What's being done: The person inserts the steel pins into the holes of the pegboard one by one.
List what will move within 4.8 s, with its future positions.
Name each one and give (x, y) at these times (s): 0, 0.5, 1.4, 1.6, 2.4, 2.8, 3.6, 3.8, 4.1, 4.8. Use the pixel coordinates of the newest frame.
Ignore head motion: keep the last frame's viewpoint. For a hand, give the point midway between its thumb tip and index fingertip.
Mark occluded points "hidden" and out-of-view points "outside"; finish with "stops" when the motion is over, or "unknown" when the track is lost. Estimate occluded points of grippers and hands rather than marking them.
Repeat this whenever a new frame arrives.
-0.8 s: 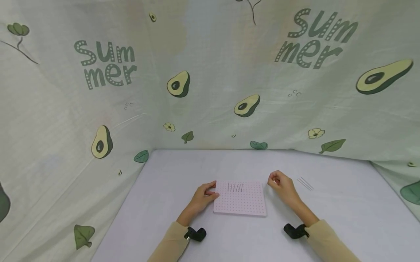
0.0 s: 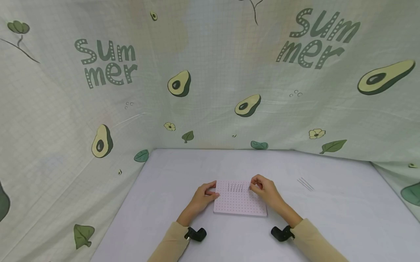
right hand: (253, 187) (250, 189) (248, 191) (250, 190) (271, 181) (281, 179) (302, 179) (305, 180) (306, 181) (309, 184)

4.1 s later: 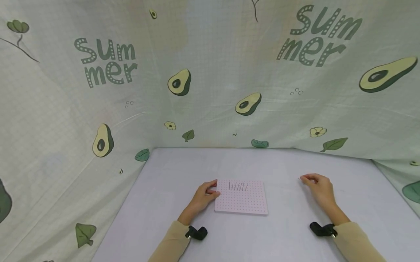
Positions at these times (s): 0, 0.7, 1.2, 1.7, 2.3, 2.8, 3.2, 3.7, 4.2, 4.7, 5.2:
thin steel pin: (303, 182) (303, 182) (303, 182) (303, 182) (302, 181) (302, 182) (303, 179) (303, 175) (298, 174) (289, 179) (268, 181)
right hand: (307, 179) (310, 183) (310, 184) (310, 184) (310, 185) (310, 185) (310, 182) (310, 179) (304, 178) (294, 178) (274, 180)

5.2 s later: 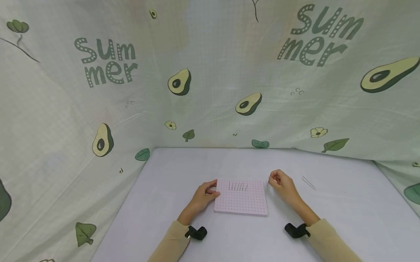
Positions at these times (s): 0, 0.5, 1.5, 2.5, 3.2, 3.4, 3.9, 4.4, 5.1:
thin steel pin: (268, 182) (255, 185) (248, 188) stops
right hand: (274, 180) (259, 185) (251, 189) (269, 183) (294, 176) (298, 177) (309, 178) (313, 181) (313, 182)

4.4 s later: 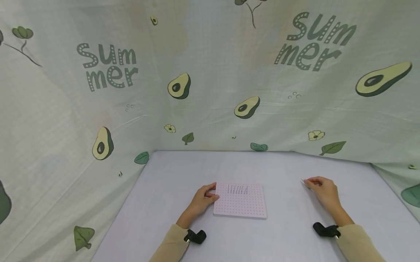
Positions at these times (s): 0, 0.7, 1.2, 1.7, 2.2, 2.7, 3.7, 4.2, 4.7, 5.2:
thin steel pin: (303, 182) (303, 182) (303, 182) (303, 182) (303, 182) (303, 183) (303, 181) (299, 184) (284, 187) (267, 189)
right hand: (311, 184) (312, 185) (311, 186) (311, 187) (311, 187) (311, 188) (310, 183) (305, 181) (290, 184) (273, 186)

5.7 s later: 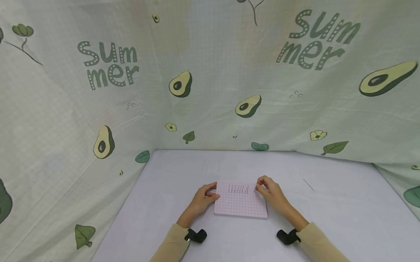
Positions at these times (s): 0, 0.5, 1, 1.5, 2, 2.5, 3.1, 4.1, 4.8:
thin steel pin: (255, 188) (252, 189) (251, 190) (249, 195) stops
right hand: (259, 187) (256, 188) (253, 191) (258, 194) (274, 191) (288, 188) (304, 185) (315, 189) (314, 194)

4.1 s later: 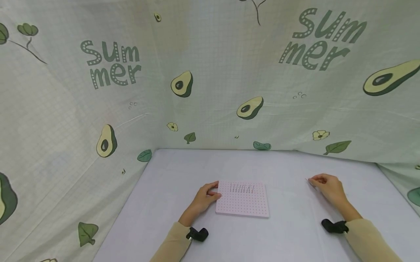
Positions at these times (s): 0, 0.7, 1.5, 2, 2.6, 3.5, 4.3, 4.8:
thin steel pin: (307, 180) (307, 180) (308, 184) (308, 183) (311, 182) (296, 184) (269, 186) (258, 190)
right hand: (316, 182) (315, 187) (315, 189) (316, 187) (318, 184) (303, 181) (273, 184) (263, 188)

